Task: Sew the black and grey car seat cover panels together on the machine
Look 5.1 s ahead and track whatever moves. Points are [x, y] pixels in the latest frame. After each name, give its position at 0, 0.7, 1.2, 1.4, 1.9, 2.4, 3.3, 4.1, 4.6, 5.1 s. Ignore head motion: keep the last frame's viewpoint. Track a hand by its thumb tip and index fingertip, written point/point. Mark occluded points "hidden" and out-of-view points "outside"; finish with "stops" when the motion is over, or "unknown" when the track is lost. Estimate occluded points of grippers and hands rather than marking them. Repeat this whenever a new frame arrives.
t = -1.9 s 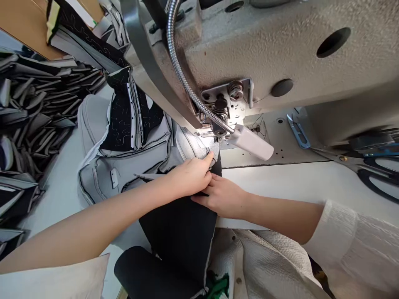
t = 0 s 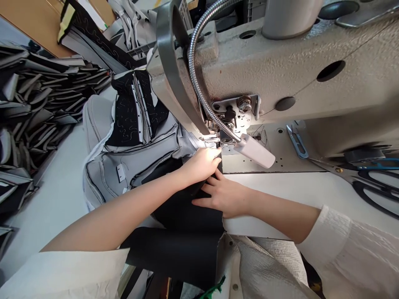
grey and black quilted seat cover: [137, 145] [134, 144] [131, 144] [130, 144] [121, 147] [131, 144] [137, 142] [137, 133] [134, 127] [131, 124]
black panel with grey backing: [184, 220] [179, 220] [180, 225] [183, 226] [187, 221] [189, 221] [181, 211] [179, 212] [179, 208] [184, 206]
left hand: [217, 157]/[221, 161] [211, 157]/[216, 158] [215, 156]/[217, 156] [215, 161]/[217, 154] [215, 162]/[219, 157] [211, 163]/[212, 148] [213, 167]/[218, 164] [205, 170]/[217, 157] [206, 161]/[213, 162] [211, 155]/[213, 159]
right hand: [214, 207]/[194, 202] [200, 201]/[188, 197] [203, 200]/[188, 196] [212, 200]/[200, 198] [230, 158]/[218, 151] unknown

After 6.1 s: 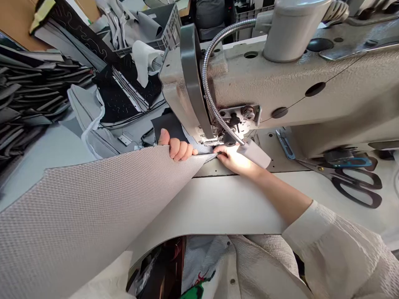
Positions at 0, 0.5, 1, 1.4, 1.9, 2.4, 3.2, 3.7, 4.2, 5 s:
grey and black quilted seat cover: [118, 120] [118, 120] [118, 120] [121, 125] [126, 127] [127, 132] [126, 118] [112, 147] [79, 217] [91, 176]
black panel with grey backing: [106, 212] [112, 215] [165, 235] [192, 215] [194, 214] [185, 219] [193, 219] [176, 209] [196, 201] [185, 209]
left hand: [162, 128]/[184, 154] [174, 131]/[176, 160] [210, 158]/[200, 176] [197, 153]/[202, 150] [202, 150]/[206, 151] [206, 156]/[212, 158] [150, 156]/[135, 130] unknown

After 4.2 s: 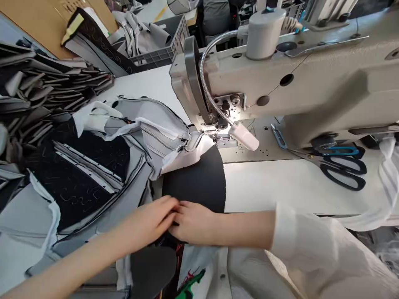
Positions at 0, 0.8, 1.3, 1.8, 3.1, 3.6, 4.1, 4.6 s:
grey and black quilted seat cover: [106, 179] [111, 155] [119, 151] [124, 152] [103, 166] [112, 170] [123, 173] [132, 168]
black panel with grey backing: [196, 184] [186, 190] [194, 191] [179, 194] [179, 182] [196, 200] [196, 205] [194, 195]
left hand: [182, 204]/[190, 204] [191, 141]/[203, 139] [203, 149]/[210, 147] [204, 150]/[212, 150] [155, 149]/[164, 147] [186, 182]/[191, 182] [200, 192]/[210, 185] [195, 179]/[207, 162]
right hand: [179, 221]/[177, 219] [210, 179]/[198, 176] [217, 177]/[203, 175] [196, 184]/[188, 181] [208, 191]/[191, 193] [213, 174]/[218, 174] [169, 166]/[166, 166] [203, 201]/[199, 193]

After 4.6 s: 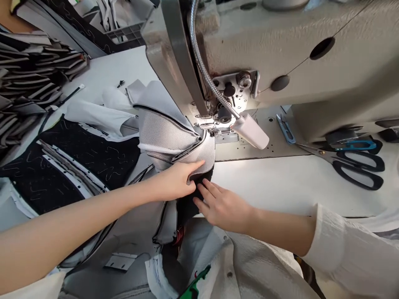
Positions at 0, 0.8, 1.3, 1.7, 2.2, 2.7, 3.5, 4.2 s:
grey and black quilted seat cover: [109, 174] [118, 164] [126, 159] [117, 168] [124, 168] [126, 163] [130, 165] [132, 166]
black panel with grey backing: [190, 199] [204, 162] [208, 160] [203, 160] [207, 154] [205, 160] hidden hidden
left hand: [190, 181]/[204, 160] [206, 151]/[211, 149] [213, 145]/[211, 147] [174, 168]/[197, 151] [196, 160]/[209, 147] [203, 155]/[212, 148] [200, 150]/[209, 143] [203, 147]/[210, 143]
right hand: [201, 206]/[196, 196] [202, 193]/[196, 183] [202, 220]/[195, 195] [159, 240]/[143, 222] [202, 181]/[194, 170] [190, 191]/[189, 172] [191, 173]/[191, 167] [194, 171]/[195, 168]

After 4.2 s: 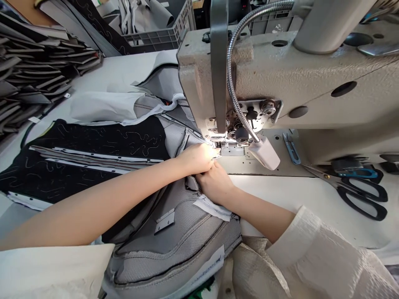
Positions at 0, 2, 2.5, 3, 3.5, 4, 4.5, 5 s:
grey and black quilted seat cover: [137, 170] [109, 205] outside [137, 113] [132, 110] [100, 94] [120, 116] [129, 116]
black panel with grey backing: hidden hidden [152, 262] [159, 239] [159, 243] [153, 218] [145, 262] [149, 255]
left hand: [210, 157]/[217, 154] [119, 182]/[111, 192] unknown

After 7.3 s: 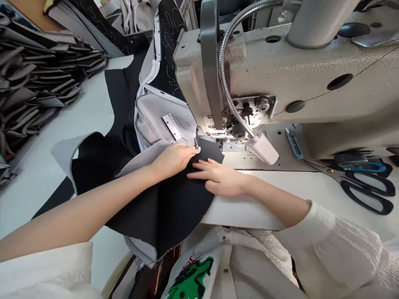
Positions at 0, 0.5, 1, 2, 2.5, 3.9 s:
grey and black quilted seat cover: [165, 112] [172, 108] [168, 110] [171, 107] [173, 111] [173, 107]
black panel with grey backing: [175, 199] [176, 210] [172, 213] [181, 208] stops
left hand: [192, 153]/[198, 152] [204, 154]/[211, 154] [202, 155]/[210, 157] [210, 155]/[216, 156] [213, 152]/[218, 155] [216, 151]/[219, 149]
right hand: [203, 182]/[191, 175] [196, 180]/[195, 172] [207, 190]/[194, 181] [228, 160]/[219, 152] [218, 180]/[207, 177] [220, 181]/[211, 172]

